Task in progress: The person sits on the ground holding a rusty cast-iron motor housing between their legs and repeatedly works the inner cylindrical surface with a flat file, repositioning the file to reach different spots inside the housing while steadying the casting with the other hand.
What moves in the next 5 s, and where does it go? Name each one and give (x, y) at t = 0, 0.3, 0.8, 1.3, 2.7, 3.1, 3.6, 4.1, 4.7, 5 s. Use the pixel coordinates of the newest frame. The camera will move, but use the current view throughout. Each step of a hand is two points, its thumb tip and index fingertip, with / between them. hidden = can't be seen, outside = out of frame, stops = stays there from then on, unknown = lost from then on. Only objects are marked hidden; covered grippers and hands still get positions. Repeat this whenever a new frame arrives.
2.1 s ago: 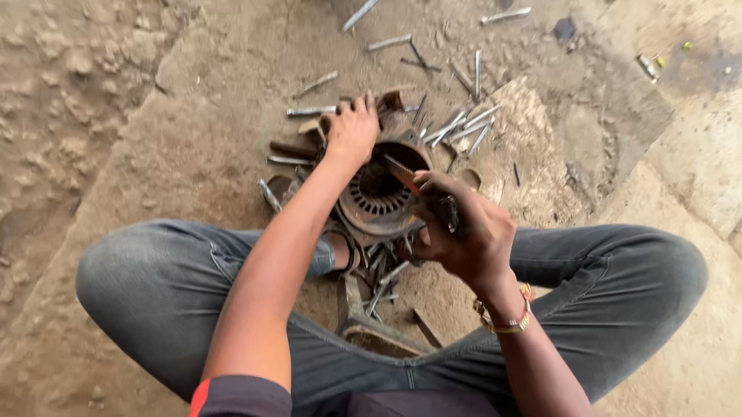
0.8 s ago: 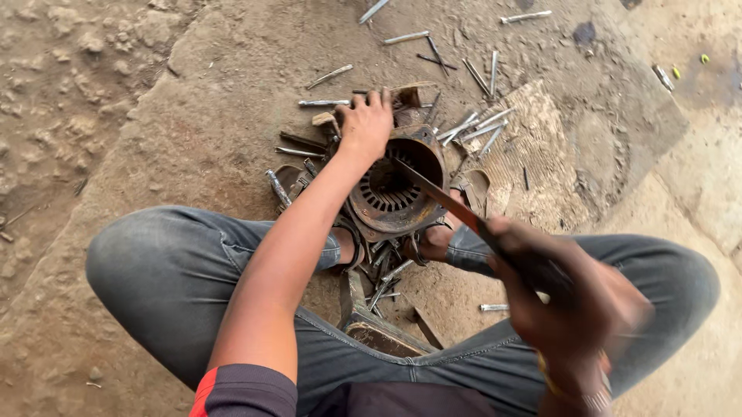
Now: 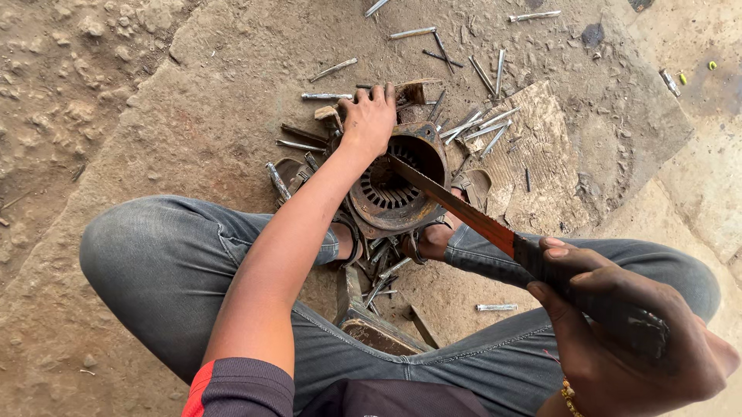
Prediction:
orange saw blade with black taped handle: (510, 241) (514, 242) (518, 239) (513, 239) (553, 216) (560, 212) (556, 220) (521, 227) (426, 172) (419, 170)
right hand: (536, 273)/(583, 275) (538, 273)/(586, 282) (542, 273)/(594, 279) (532, 267)/(581, 275) (585, 246)/(642, 236) (584, 246)/(665, 225) (581, 257)/(658, 245) (542, 255)/(596, 245) (419, 181)/(424, 159) (404, 168)/(412, 160)

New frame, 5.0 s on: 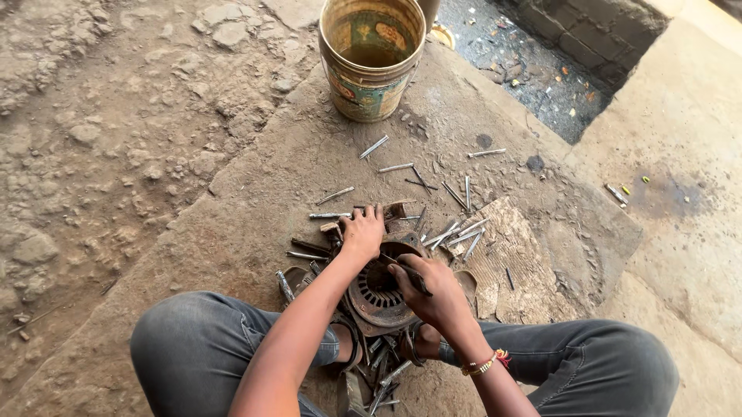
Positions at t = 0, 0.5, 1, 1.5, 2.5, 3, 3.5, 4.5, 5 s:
orange saw blade with black taped handle: (406, 272) (415, 270) (415, 279) (431, 276) (427, 316) (425, 312) (446, 297) (447, 304) (445, 290)
left hand: (370, 245)/(376, 203) (371, 247)/(377, 202) (375, 252)/(379, 204) (375, 248)/(380, 206) (377, 258)/(382, 211) (380, 254)/(382, 210) (378, 253)/(382, 208) (376, 261)/(381, 210) (376, 259)/(381, 211)
right hand: (393, 271)/(399, 264) (392, 270)/(397, 272) (382, 260)/(390, 270) (402, 275)/(394, 257) (405, 282)/(405, 280) (393, 285)/(392, 274) (395, 286)/(398, 283) (396, 283)/(395, 280) (404, 275)/(407, 279)

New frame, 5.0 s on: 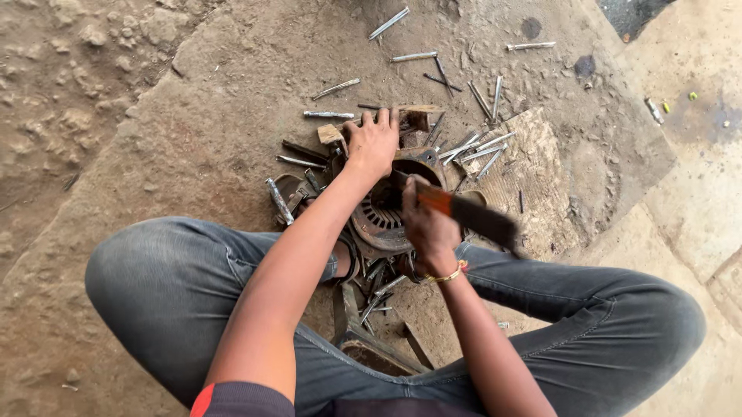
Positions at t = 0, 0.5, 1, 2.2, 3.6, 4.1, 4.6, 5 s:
orange saw blade with black taped handle: (454, 207) (441, 220) (464, 225) (438, 203) (463, 221) (443, 225) (451, 222) (445, 225)
left hand: (379, 164)/(390, 108) (375, 160)/(389, 98) (385, 167)/(395, 109) (382, 160)/(391, 89) (333, 116)/(336, 122) (335, 116)/(338, 123) (339, 120)/(339, 129) (339, 125)/(341, 134)
right hand: (412, 187)/(413, 191) (405, 194)/(405, 177) (419, 205)/(419, 191) (416, 197)/(418, 191) (452, 220)/(454, 231) (422, 217)/(429, 224) (419, 207)/(422, 203) (417, 215)/(420, 206)

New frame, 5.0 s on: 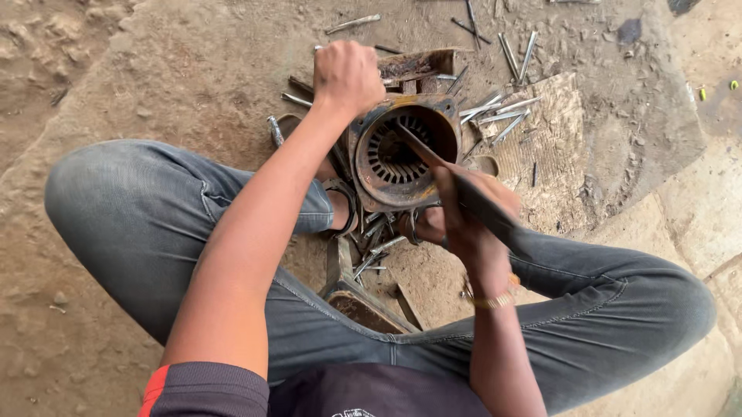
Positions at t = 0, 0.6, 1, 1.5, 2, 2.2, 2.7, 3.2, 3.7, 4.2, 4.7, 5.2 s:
orange saw blade with black taped handle: (459, 185) (459, 183) (469, 170) (440, 155) (449, 153) (440, 150) (467, 202) (435, 193) (431, 178) (442, 188) (433, 174) (431, 173)
right hand: (429, 171)/(434, 162) (430, 168)/(433, 159) (456, 161)/(455, 166) (426, 144)/(433, 163) (428, 140)/(431, 154) (427, 139)/(427, 164) (425, 179)/(430, 182) (422, 188)/(425, 179) (416, 172)/(421, 174) (420, 164)/(419, 168) (423, 165)/(420, 165) (419, 164)/(420, 151)

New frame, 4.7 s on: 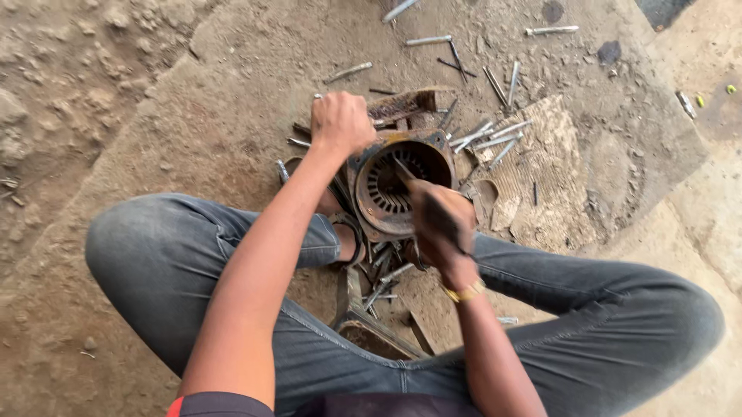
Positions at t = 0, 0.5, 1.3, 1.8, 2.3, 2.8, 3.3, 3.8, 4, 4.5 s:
orange saw blade with black taped handle: (429, 203) (427, 202) (434, 202) (426, 194) (452, 198) (428, 189) (431, 200) (468, 218) (481, 236) (504, 252)
left hand: (351, 122)/(349, 127) (358, 118)/(355, 115) (351, 119)/(349, 122) (354, 116)/(352, 118) stops
right hand: (419, 195)/(415, 195) (414, 195)/(415, 183) (405, 194)/(409, 172) (405, 189)/(406, 170) (422, 183)/(421, 173) (411, 178)/(412, 170) (420, 197)/(429, 207) (451, 206)/(453, 212) (465, 230)/(468, 235) (480, 238)/(486, 241)

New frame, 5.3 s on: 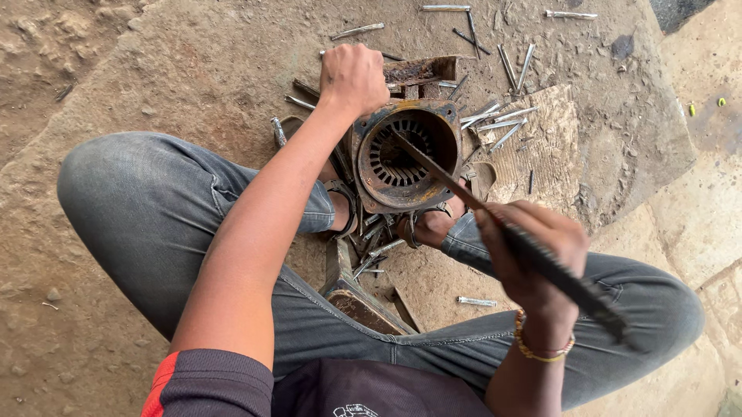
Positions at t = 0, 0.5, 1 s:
orange saw blade with black taped handle: (499, 224) (431, 174) (442, 183)
right hand: (478, 212)/(481, 209) (411, 164)/(414, 165) (419, 167)/(423, 166)

